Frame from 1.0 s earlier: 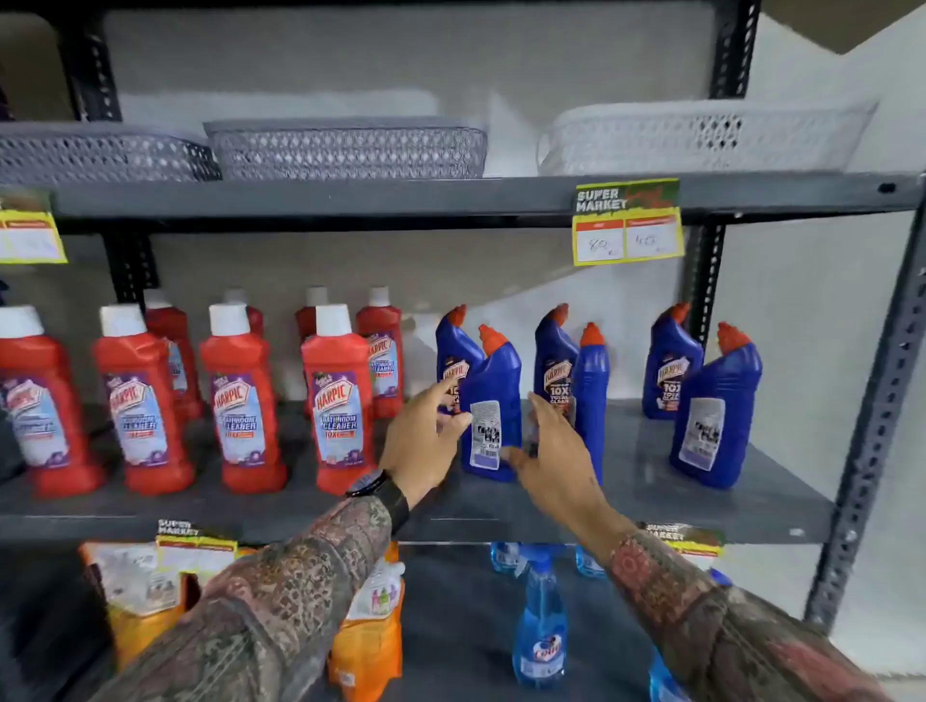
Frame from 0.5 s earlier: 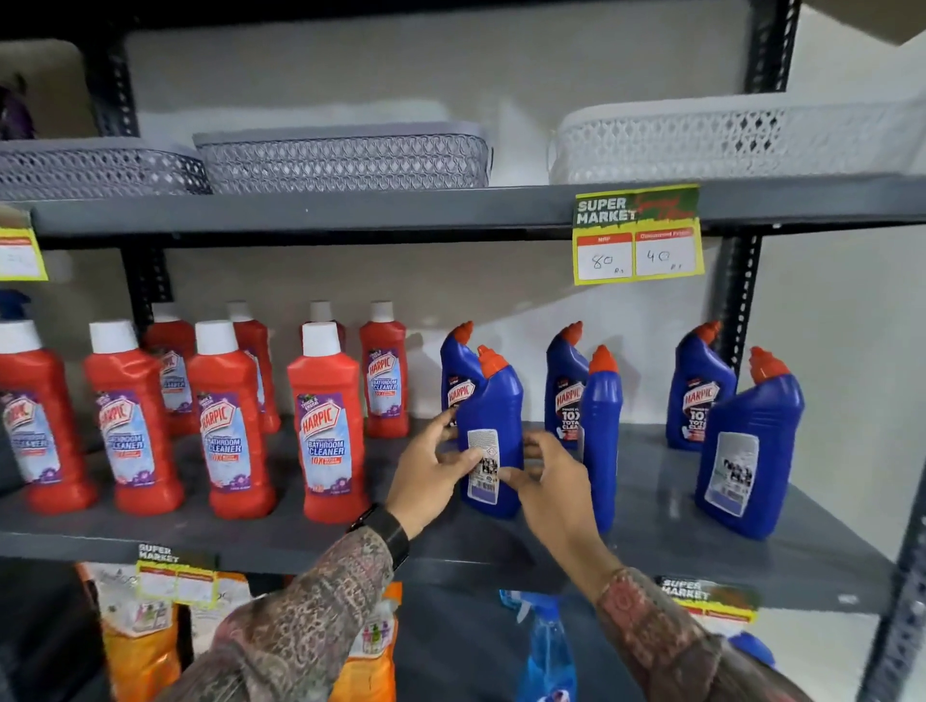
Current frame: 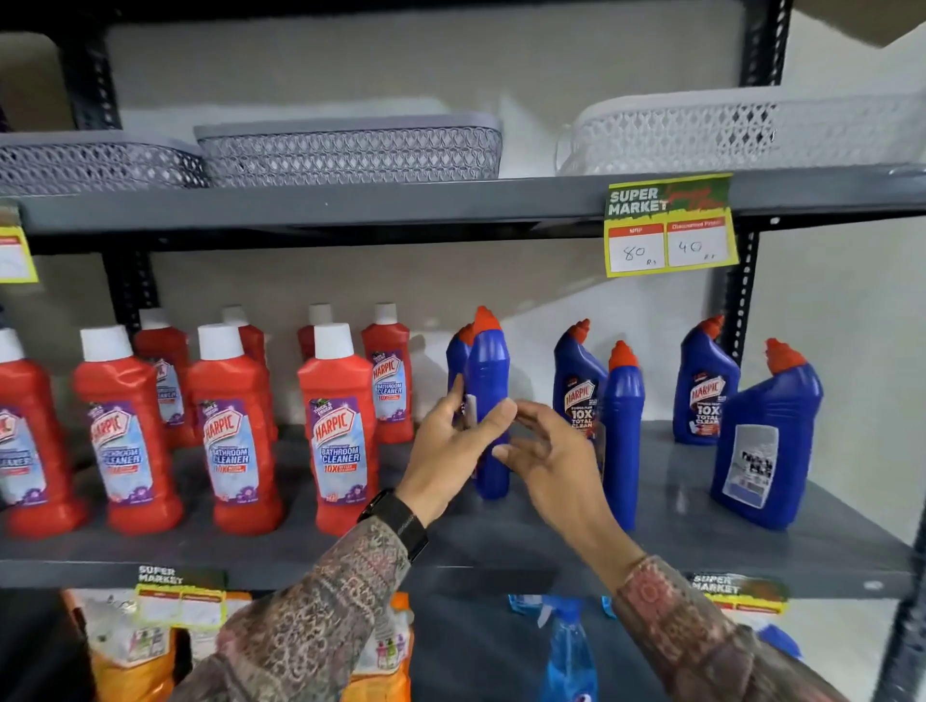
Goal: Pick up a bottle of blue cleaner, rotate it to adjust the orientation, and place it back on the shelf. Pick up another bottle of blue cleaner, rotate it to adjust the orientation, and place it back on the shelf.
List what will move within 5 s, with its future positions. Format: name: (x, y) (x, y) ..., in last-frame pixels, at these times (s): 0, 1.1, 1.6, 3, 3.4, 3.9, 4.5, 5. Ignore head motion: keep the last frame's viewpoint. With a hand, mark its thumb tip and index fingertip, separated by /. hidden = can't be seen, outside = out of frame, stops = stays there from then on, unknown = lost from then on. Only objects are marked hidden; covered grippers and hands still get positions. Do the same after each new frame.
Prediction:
blue Harpic cleaner bottle: (488, 407) (476, 420) (473, 443) stops
blue Harpic cleaner bottle: (622, 437) (622, 437) (622, 437) (638, 375) (649, 390) (624, 435) stops
left hand: (507, 403)/(497, 381) (460, 449)/(456, 414) (462, 475)/(458, 441) (643, 390)/(640, 371) (639, 402)/(637, 370) (618, 450)/(608, 404) (644, 480)/(648, 459) (766, 444)/(749, 422)
right hand: (500, 453)/(507, 409) (489, 473)/(506, 421) (490, 496)/(505, 440) (661, 409)/(648, 365) (649, 441)/(663, 388) (625, 481)/(642, 433) (752, 482)/(772, 458) (772, 477)/(788, 443)

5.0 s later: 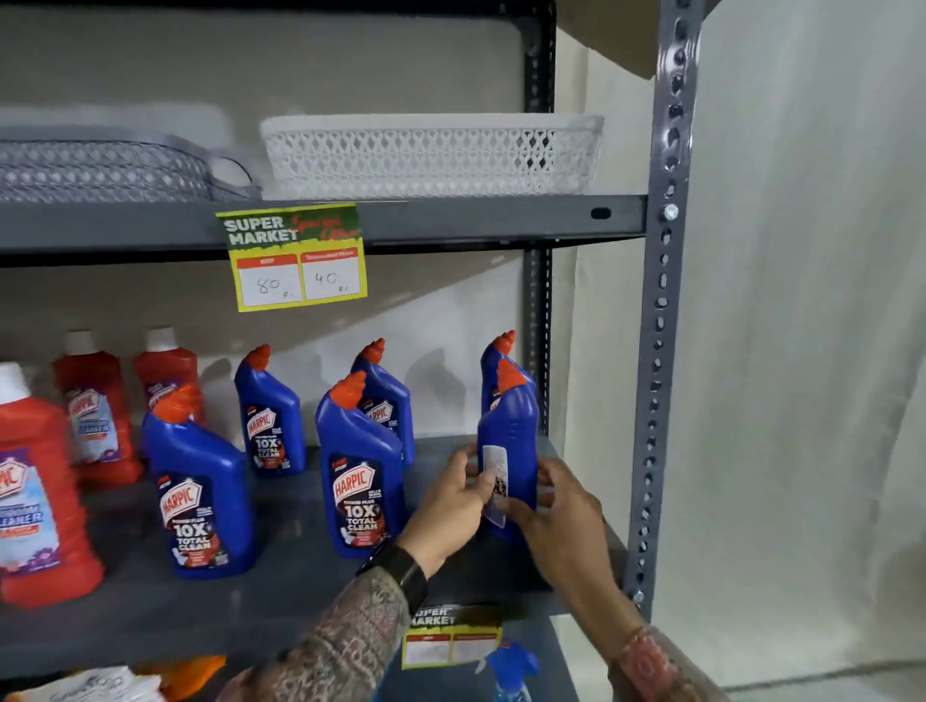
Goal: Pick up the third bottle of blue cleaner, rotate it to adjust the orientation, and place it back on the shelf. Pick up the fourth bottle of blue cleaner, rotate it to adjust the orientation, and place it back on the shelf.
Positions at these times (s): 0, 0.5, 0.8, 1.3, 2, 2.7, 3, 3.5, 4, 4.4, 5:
blue Harpic cleaner bottle: (508, 452) (507, 421) (487, 419) (504, 431) (514, 457) (524, 465) (528, 472) stops
left hand: (495, 466)/(494, 443) (513, 435)/(485, 403) (502, 431)/(499, 410) (480, 423)/(496, 407) (503, 471)/(503, 443) (507, 517)/(504, 478) (512, 526)/(506, 481) (504, 529)/(489, 482) (311, 513)/(281, 477) (347, 526)/(348, 492) (319, 552)/(316, 503)
right hand: (497, 499)/(524, 461) (502, 473)/(518, 429) (502, 498)/(505, 433) (504, 469)/(520, 422) (537, 507)/(550, 442) (539, 518)/(552, 461) (543, 533)/(551, 472) (546, 571)/(575, 491) (381, 540)/(411, 466) (370, 532)/(389, 484) (381, 544)/(408, 502)

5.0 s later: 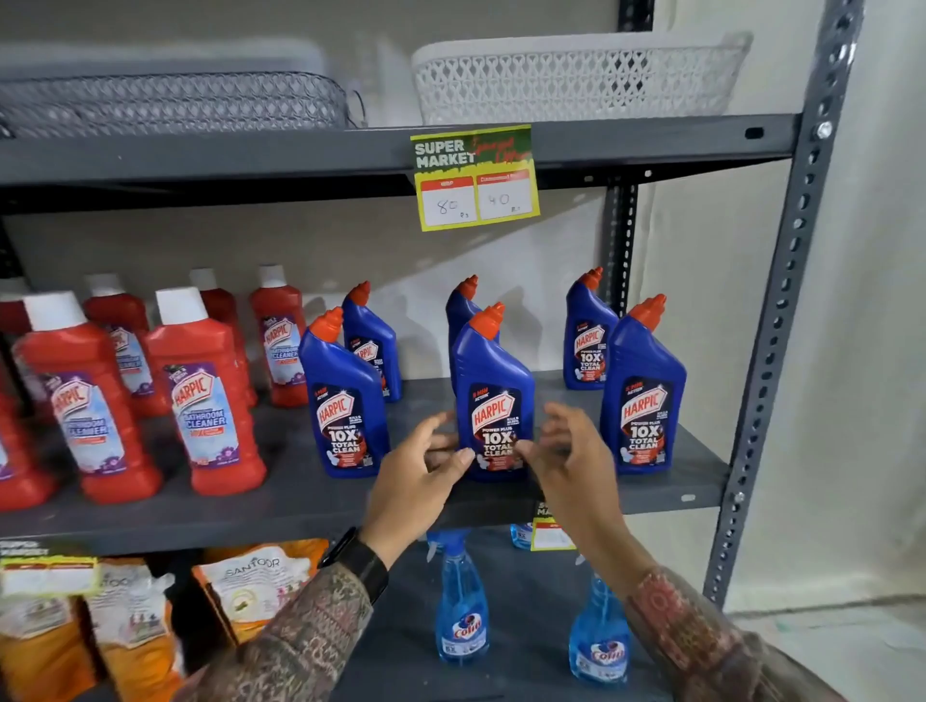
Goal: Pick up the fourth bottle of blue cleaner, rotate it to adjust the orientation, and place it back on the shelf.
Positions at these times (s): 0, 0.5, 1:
left hand: (470, 450)/(460, 411) (325, 432)/(303, 394) (329, 451)/(327, 427)
right hand: (518, 446)/(538, 412) (356, 449)/(377, 390) (357, 461)/(372, 422)

